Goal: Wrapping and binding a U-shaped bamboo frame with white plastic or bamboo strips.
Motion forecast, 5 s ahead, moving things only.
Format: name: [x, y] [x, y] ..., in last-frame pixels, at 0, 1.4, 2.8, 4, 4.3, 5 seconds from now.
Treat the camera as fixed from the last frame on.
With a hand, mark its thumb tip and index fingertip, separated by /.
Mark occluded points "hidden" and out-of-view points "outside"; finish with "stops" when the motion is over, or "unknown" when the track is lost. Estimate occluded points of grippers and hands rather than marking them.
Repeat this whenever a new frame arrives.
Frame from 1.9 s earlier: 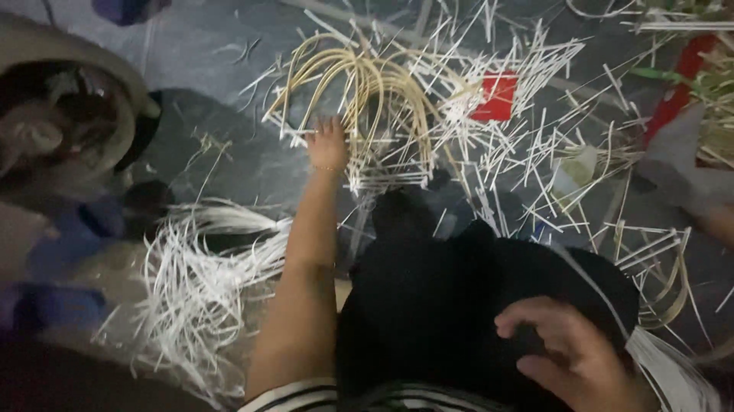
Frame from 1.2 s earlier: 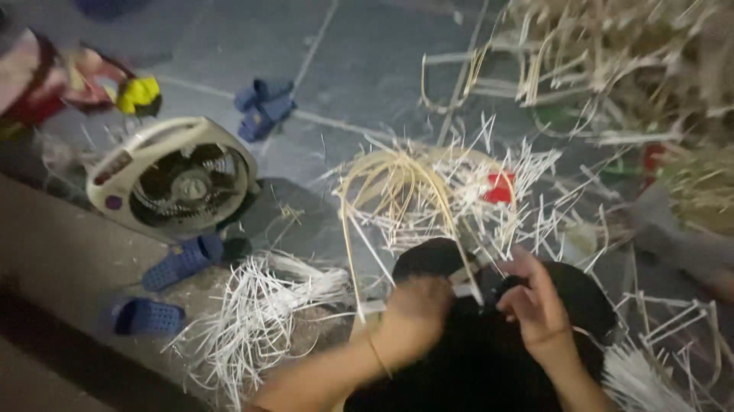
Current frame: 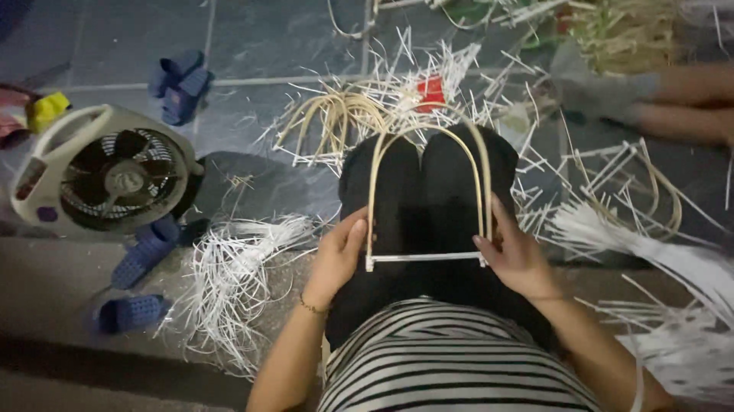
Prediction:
U-shaped bamboo frame with white crossbars: [428, 195] [425, 194] [428, 192] [418, 163] [415, 167] [409, 183]
left hand: [364, 224]/[370, 210] [368, 234]/[363, 214] [369, 235]/[366, 215] [360, 190]/[354, 168] [360, 193]/[355, 173] [365, 195]/[370, 185]
right hand: [477, 241]/[495, 194] [476, 234]/[479, 207] [476, 235]/[492, 202] [464, 182]/[469, 169] [458, 188]/[470, 163] [446, 181]/[453, 175]

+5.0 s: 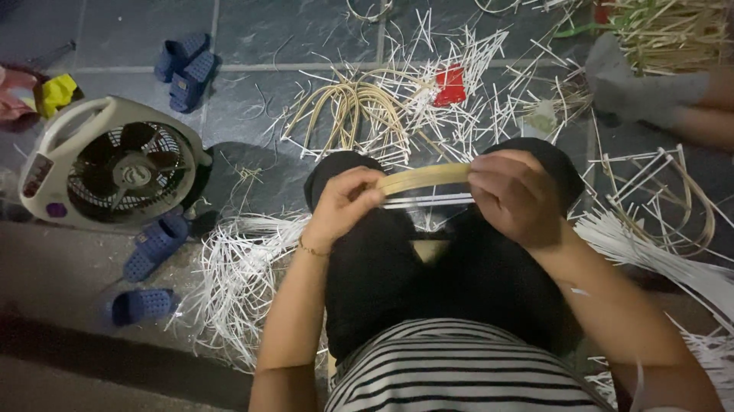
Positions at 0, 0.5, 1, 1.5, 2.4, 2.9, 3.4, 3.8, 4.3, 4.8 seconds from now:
U-shaped bamboo frame with white crossbars: [427, 184] [420, 169] [384, 180] [401, 175] [441, 187] [444, 184] [444, 183] [442, 182] [435, 190] [436, 190]
long white binding strip: hidden hidden hidden hidden [404, 168] [523, 126] [487, 112] [620, 68] [482, 255] [500, 217]
left hand: [381, 196]/[386, 185] [384, 173]/[376, 158] [335, 181]/[333, 172] [348, 182]/[346, 169] [409, 201]/[414, 176] [415, 197]/[410, 171] [412, 193]/[409, 167] [408, 194]/[405, 168] [413, 205]/[411, 175] [413, 199]/[422, 180]
right hand: [466, 182]/[474, 177] [467, 188]/[475, 175] [710, 296]/[712, 291] [694, 278]/[696, 279] [447, 163]/[448, 169] [703, 77]/[687, 93] [579, 98]/[574, 84] [673, 62]/[687, 51] [443, 216]/[437, 222] [437, 217]/[437, 208]

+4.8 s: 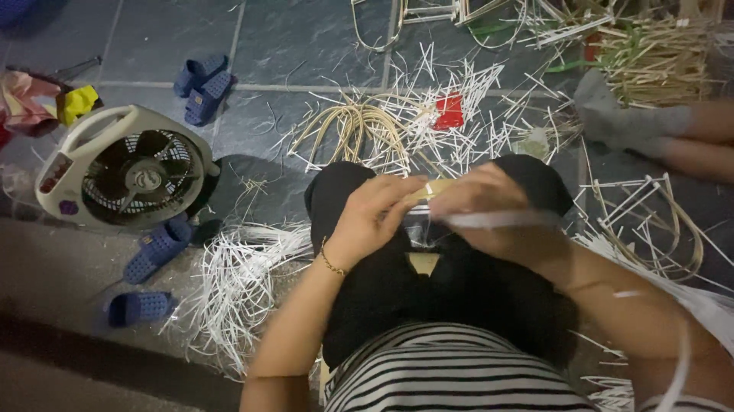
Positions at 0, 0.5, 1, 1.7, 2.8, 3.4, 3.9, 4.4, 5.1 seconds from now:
U-shaped bamboo frame with white crossbars: [434, 192] [444, 204] [428, 190] [441, 201] [432, 193] [430, 193] [424, 190] [485, 191] [441, 188]
long white binding strip: [493, 219] [427, 171] [423, 194] [507, 194] [439, 203] [506, 237] [467, 135] [481, 173] [471, 223]
left hand: [411, 201]/[421, 182] [421, 219]/[432, 192] [420, 199]/[423, 181] [425, 218]/[428, 186] [421, 203]/[426, 184] [416, 206]/[427, 187] [417, 215]/[427, 180] [469, 198]/[480, 181] [434, 204]/[441, 185]
right hand: [434, 217]/[434, 208] [430, 185]/[443, 190] [433, 228]/[426, 231] [427, 154]/[442, 158] [459, 214]/[445, 212] [451, 203]/[455, 197] [436, 124]/[443, 125] [484, 103]/[484, 95] [450, 212]/[451, 200]

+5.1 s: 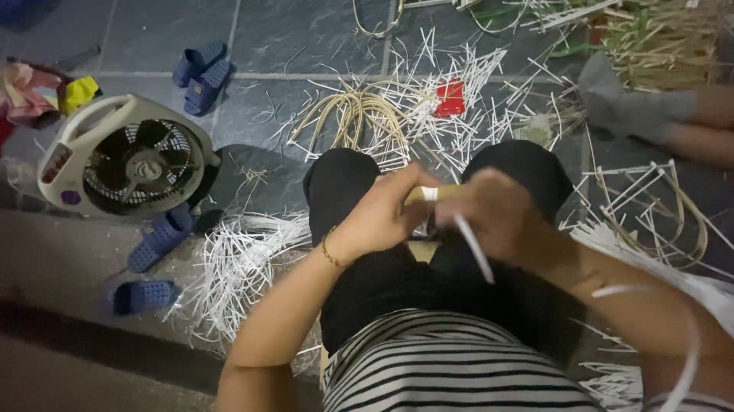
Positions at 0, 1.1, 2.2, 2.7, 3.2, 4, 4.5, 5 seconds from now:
U-shaped bamboo frame with white crossbars: [436, 195] [441, 191] [430, 188] [436, 194] [436, 192] [433, 185] [448, 192] [451, 192]
long white binding strip: [464, 231] [429, 191] [424, 189] [440, 221] [402, 153] [436, 185] [461, 175] [433, 189]
left hand: [428, 211]/[436, 192] [429, 201]/[433, 183] [426, 197]/[431, 179] [414, 205]/[404, 178] [410, 200]/[412, 176] [424, 195]/[431, 177] [438, 212]/[434, 186] [434, 203]/[444, 181]
right hand: [444, 219]/[445, 207] [446, 230]/[438, 226] [450, 210]/[444, 213] [400, 156]/[403, 152] [392, 159]/[397, 155] [429, 212]/[420, 215] [465, 164]/[465, 166] [466, 172]/[473, 176]

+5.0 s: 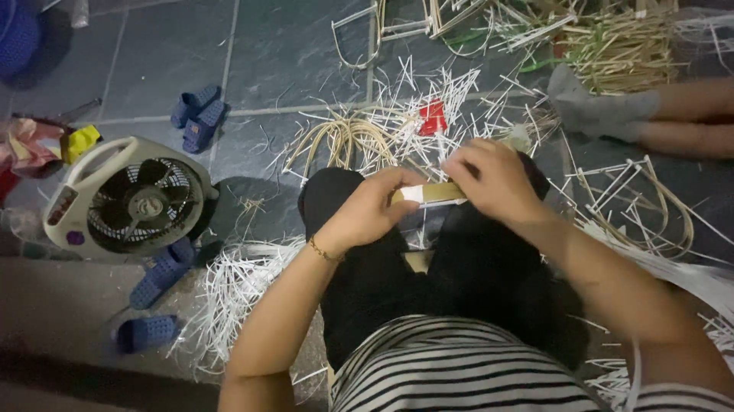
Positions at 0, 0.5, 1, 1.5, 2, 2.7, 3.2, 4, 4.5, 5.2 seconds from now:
U-shaped bamboo frame with white crossbars: [431, 195] [421, 194] [425, 197] [414, 201] [413, 203] [412, 202] [418, 204] [419, 205] [418, 201] [423, 188]
long white binding strip: [414, 193] [439, 240] [478, 107] [433, 161] [426, 167] [433, 176] [428, 162] [418, 168] [416, 168] [467, 215]
left hand: [415, 206]/[423, 184] [418, 206]/[421, 188] [427, 209]/[416, 188] [431, 206]/[406, 186] [432, 209]/[401, 186] [428, 207]/[401, 185] [433, 209]/[403, 184] [434, 209]/[405, 185] [423, 197]/[396, 175] [407, 189]/[396, 171]
right hand: [443, 175]/[450, 179] [429, 210]/[422, 204] [495, 27]/[497, 12] [418, 184]/[418, 177] [416, 191]/[420, 181] [414, 189]/[416, 175] [412, 194]/[417, 181] [411, 195]/[410, 172] [419, 187]/[413, 157] [458, 204]/[453, 187]

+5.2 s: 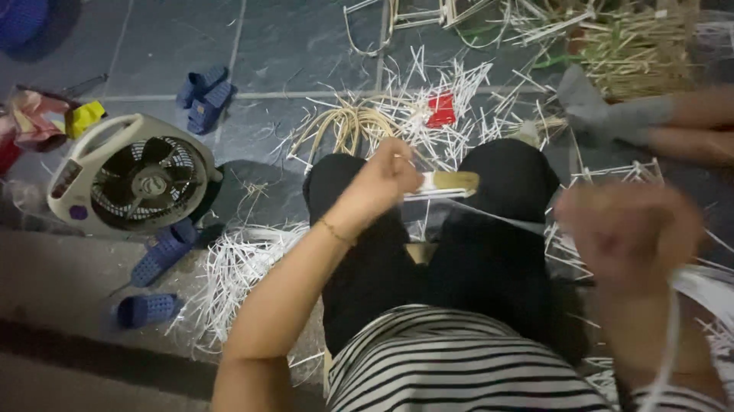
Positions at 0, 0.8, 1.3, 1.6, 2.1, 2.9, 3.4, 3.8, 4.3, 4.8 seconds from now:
U-shaped bamboo frame with white crossbars: [436, 184] [434, 178] [438, 188] [447, 181] [430, 169] [475, 159] [538, 209] [536, 207] [529, 198] [528, 208]
long white binding strip: [482, 213] [566, 113] [516, 191] [533, 179] [473, 103] [426, 153] [434, 170] [426, 199] [426, 187] [429, 194]
left hand: [419, 185]/[408, 166] [451, 195]/[435, 185] [429, 195]/[429, 166] [425, 197]/[430, 172] [343, 113]/[346, 89] [397, 173]/[401, 169] [418, 188]/[422, 185] [422, 192]/[426, 189] [426, 193]/[429, 192] [428, 193]/[430, 193]
right hand: [473, 202]/[468, 184] [479, 149]/[477, 140] [476, 189]/[462, 181] [485, 200]/[479, 208] [571, 139]/[572, 119] [488, 140]/[490, 142] [441, 189]/[443, 178] [434, 211]/[430, 198] [438, 191]/[431, 178] [439, 181]/[427, 166]

